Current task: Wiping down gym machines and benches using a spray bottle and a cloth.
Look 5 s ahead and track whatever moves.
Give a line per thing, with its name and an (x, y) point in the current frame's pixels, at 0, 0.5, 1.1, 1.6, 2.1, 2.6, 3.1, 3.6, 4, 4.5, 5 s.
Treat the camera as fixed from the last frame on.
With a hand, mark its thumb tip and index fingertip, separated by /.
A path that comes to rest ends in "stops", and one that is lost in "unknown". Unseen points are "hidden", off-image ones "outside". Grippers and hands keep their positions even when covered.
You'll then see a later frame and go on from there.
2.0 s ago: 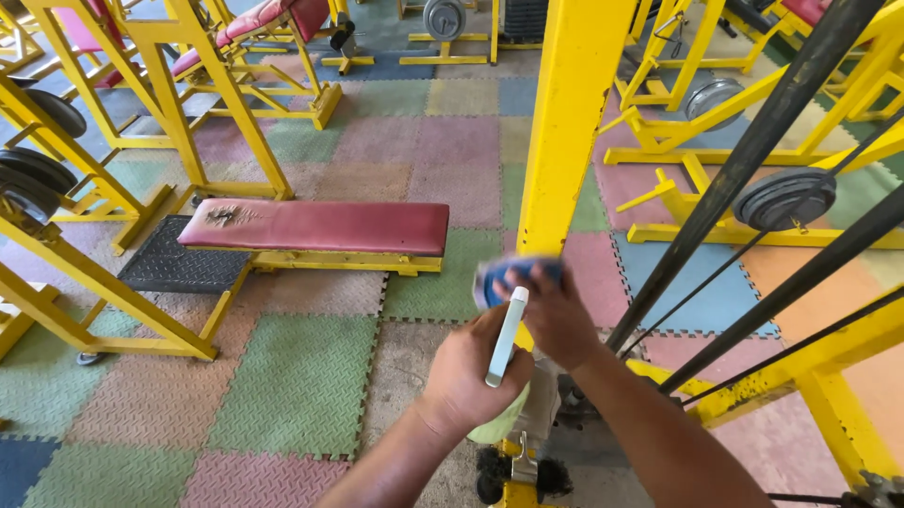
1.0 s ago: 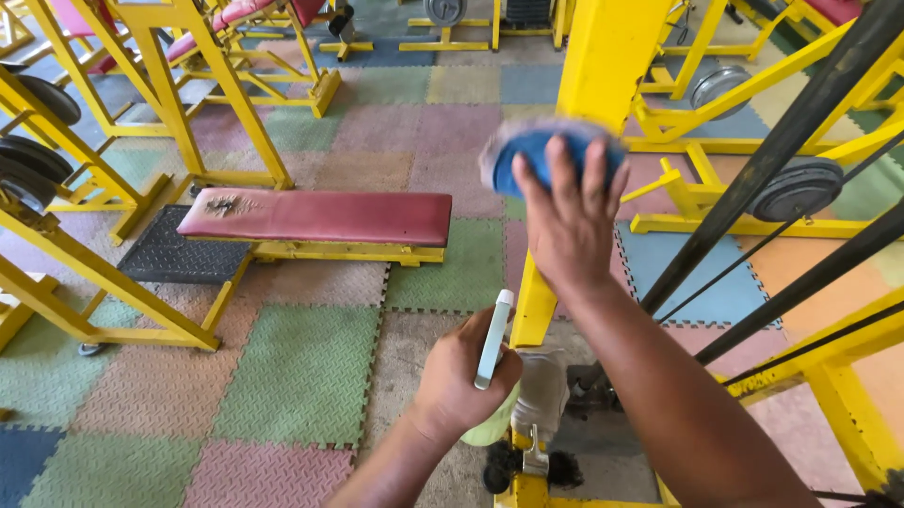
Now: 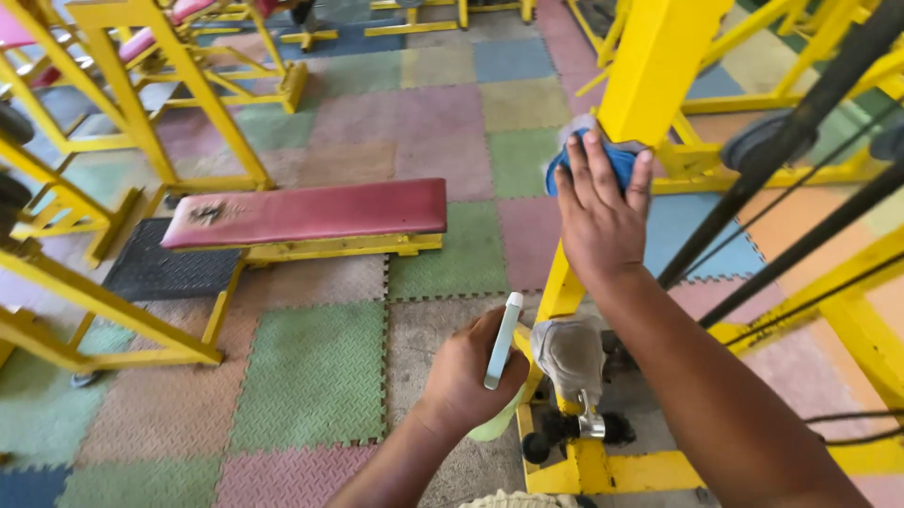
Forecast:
pale green spray bottle: (499, 367) (474, 363) (463, 363) (494, 325) (438, 296) (442, 206) (447, 220) (445, 239) (443, 241) (444, 254) (439, 275)
blue and grey cleaning cloth: (593, 161) (585, 221) (589, 277) (571, 343) (520, 325) (547, 297) (632, 242) (598, 361) (664, 277) (596, 378) (516, 332)
left hand: (516, 356)/(510, 310) (490, 356)/(494, 312) (480, 356)/(484, 312) (507, 343)/(530, 303) (433, 317)/(491, 312) (450, 218)/(503, 203) (450, 229)/(502, 226) (451, 245)/(496, 247) (445, 250)/(492, 252) (445, 265)/(491, 267) (438, 285)/(463, 282)
right hand: (563, 187)/(564, 170) (560, 248)/(560, 224) (572, 299)/(569, 276) (554, 374)/(545, 341) (487, 359)/(491, 330) (519, 329)/(518, 278) (605, 268)/(593, 207) (561, 370)/(569, 329) (625, 294)/(622, 244) (561, 394)/(573, 352) (524, 333)/(547, 327)

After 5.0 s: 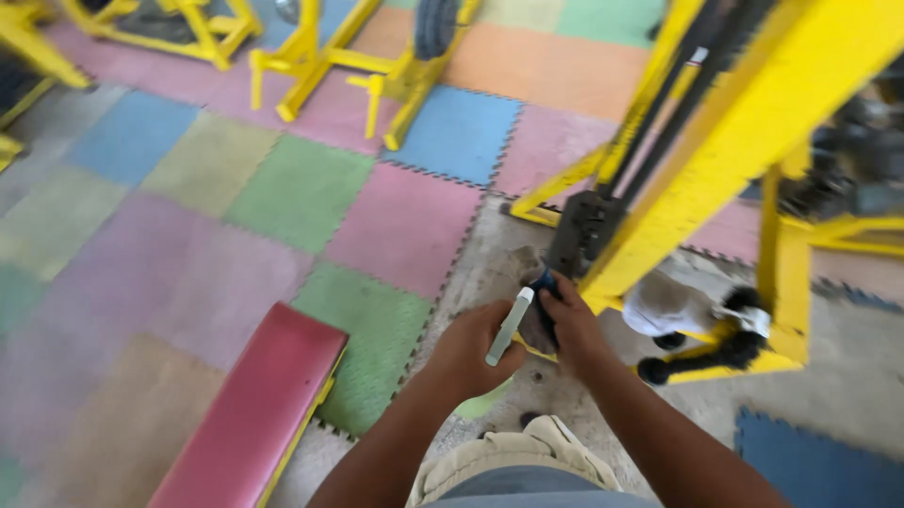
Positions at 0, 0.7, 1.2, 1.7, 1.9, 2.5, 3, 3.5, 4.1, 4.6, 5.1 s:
pale green spray bottle: (501, 346) (342, 384) (275, 460) outside outside outside (47, 468) (80, 447) (97, 457) (86, 493) outside
blue and grey cleaning cloth: (535, 299) (340, 318) (280, 392) (196, 478) (163, 480) (109, 437) (130, 377) (152, 360) (192, 376) (208, 410) (255, 433)
left hand: (518, 350)/(519, 322) (354, 374)/(332, 353) (286, 443)/(267, 437) outside outside outside (45, 450)/(46, 448) (71, 428)/(81, 433) (95, 443)/(104, 442) (89, 489)/(89, 477) outside
right hand: (543, 291)/(539, 271) (343, 299)/(325, 297) (273, 372)/(260, 382) (183, 454)/(171, 471) (152, 458)/(140, 472) (98, 414)/(93, 428) (123, 359)/(125, 366) (143, 347)/(147, 353) (186, 362)/(188, 366) (206, 395)/(207, 396) (256, 424)/(257, 426)

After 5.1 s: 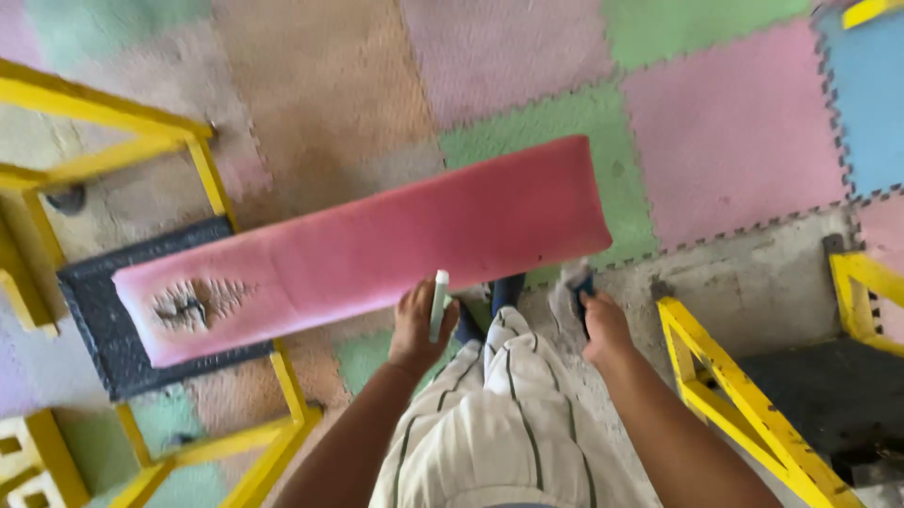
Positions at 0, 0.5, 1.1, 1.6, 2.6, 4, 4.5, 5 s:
pale green spray bottle: (439, 308) (419, 280) (422, 250) (418, 254) (413, 253) (412, 252) (410, 259) (314, 312)
blue and grey cleaning cloth: (573, 298) (542, 248) (500, 180) (540, 140) (539, 218) (543, 214) (441, 212) (449, 188)
left hand: (453, 306)/(440, 279) (433, 272)/(405, 244) (435, 250)/(418, 229) (430, 253)/(414, 235) (425, 254)/(411, 236) (424, 255)/(411, 236) (424, 259)/(411, 243) (312, 305)/(306, 297)
right hand: (584, 293)/(579, 291) (547, 248)/(545, 245) (487, 198)/(487, 179) (538, 145)/(535, 132) (543, 243)/(528, 231) (530, 230)/(541, 211) (436, 237)/(430, 214) (446, 210)/(438, 188)

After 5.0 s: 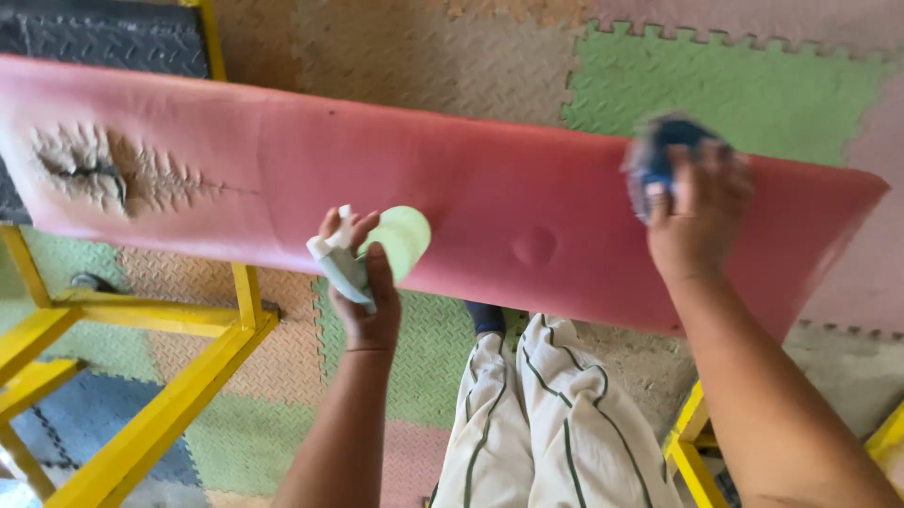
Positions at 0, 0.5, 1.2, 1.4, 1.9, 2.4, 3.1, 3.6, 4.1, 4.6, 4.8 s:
pale green spray bottle: (373, 254) (367, 255) (362, 255) (347, 259) (349, 250) (258, 246) (118, 264) (111, 261) (41, 257) (23, 241) (56, 231)
blue and grey cleaning cloth: (678, 164) (466, 215) (457, 185) (459, 149) (607, 167) (596, 147) (357, 279) (253, 224) (177, 130) (336, 119) (381, 100)
left hand: (378, 243)/(370, 219) (382, 246)/(343, 215) (379, 242)/(345, 214) (365, 247)/(330, 220) (368, 240)/(331, 210) (273, 239)/(248, 190) (131, 248)/(102, 214) (124, 246)/(97, 215) (50, 239)/(15, 216) (32, 222)/outside (64, 211)/(23, 190)
right hand: (642, 192)/(659, 153) (466, 259)/(447, 230) (458, 224)/(435, 190) (470, 188)/(447, 147) (594, 193)/(608, 153) (563, 145)/(600, 134) (383, 297)/(347, 296) (271, 259)/(239, 236) (199, 180)/(156, 139) (344, 146)/(333, 102) (377, 123)/(380, 83)

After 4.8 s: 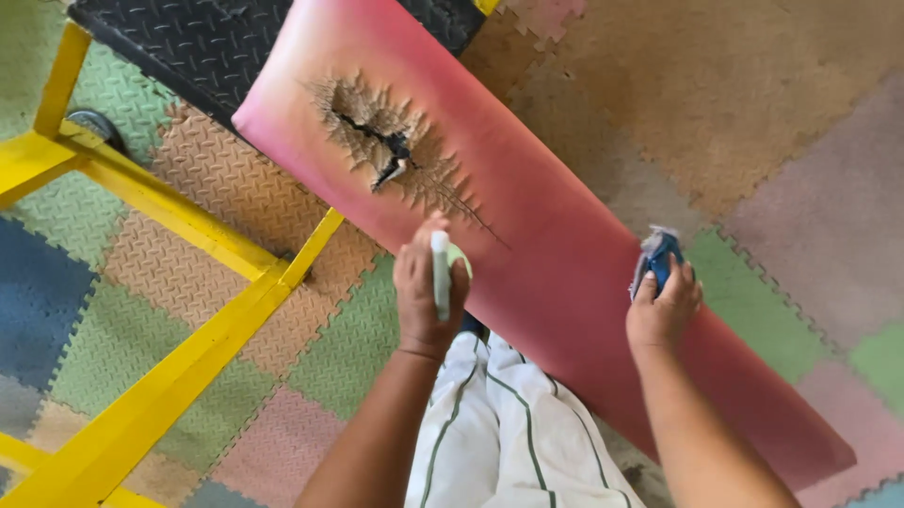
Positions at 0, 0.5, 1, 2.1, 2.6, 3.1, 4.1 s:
pale green spray bottle: (446, 272) (473, 258) (398, 261) (284, 212) (281, 215) (293, 238) hidden
blue and grey cleaning cloth: (658, 262) (462, 174) (523, 249) (388, 55) (316, 162) (382, 197) outside
left hand: (460, 257)/(442, 223) (486, 242)/(472, 206) (412, 258)/(390, 224) (296, 211)/(281, 175) (294, 218)/(275, 180) (312, 248)/(291, 190) unknown
right hand: (641, 273)/(666, 251) (467, 213)/(451, 181) (547, 270)/(513, 259) (379, 87)/(386, 44) (331, 187)/(318, 188) (384, 200)/(382, 188) outside

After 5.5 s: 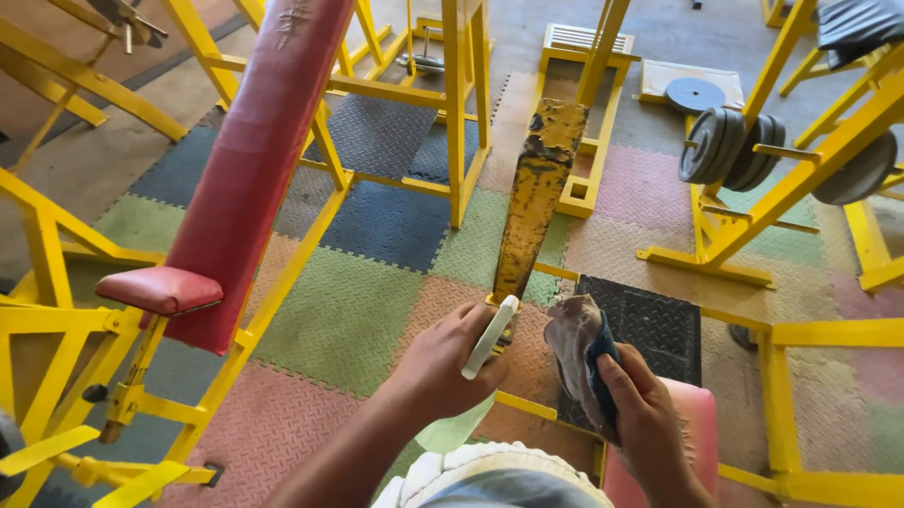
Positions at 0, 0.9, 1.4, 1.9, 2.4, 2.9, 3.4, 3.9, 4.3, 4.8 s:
pale green spray bottle: (473, 370) (417, 303) (426, 304) (430, 307) (433, 310) (422, 315) (411, 315) (413, 316) (408, 313) (404, 313)
blue and grey cleaning cloth: (583, 360) (503, 178) (503, 263) (532, 146) (505, 255) (499, 264) (463, 257) (492, 247) (477, 122) (472, 246)
left hand: (500, 366)/(500, 330) (434, 296)/(447, 268) (441, 304)/(456, 272) (443, 309)/(456, 280) (448, 314)/(459, 285) (436, 314)/(452, 283) (426, 313)/(430, 291) (428, 316)/(441, 283) (420, 312)/(437, 264) (417, 314)/(435, 269)
right hand: (604, 360)/(589, 363) (487, 217)/(477, 186) (507, 290)/(492, 268) (506, 191)/(502, 159) (519, 278)/(503, 254) (511, 274)/(505, 263) (472, 268)/(468, 260) (515, 266)/(504, 243) (461, 171)/(448, 137) (472, 271)/(453, 249)

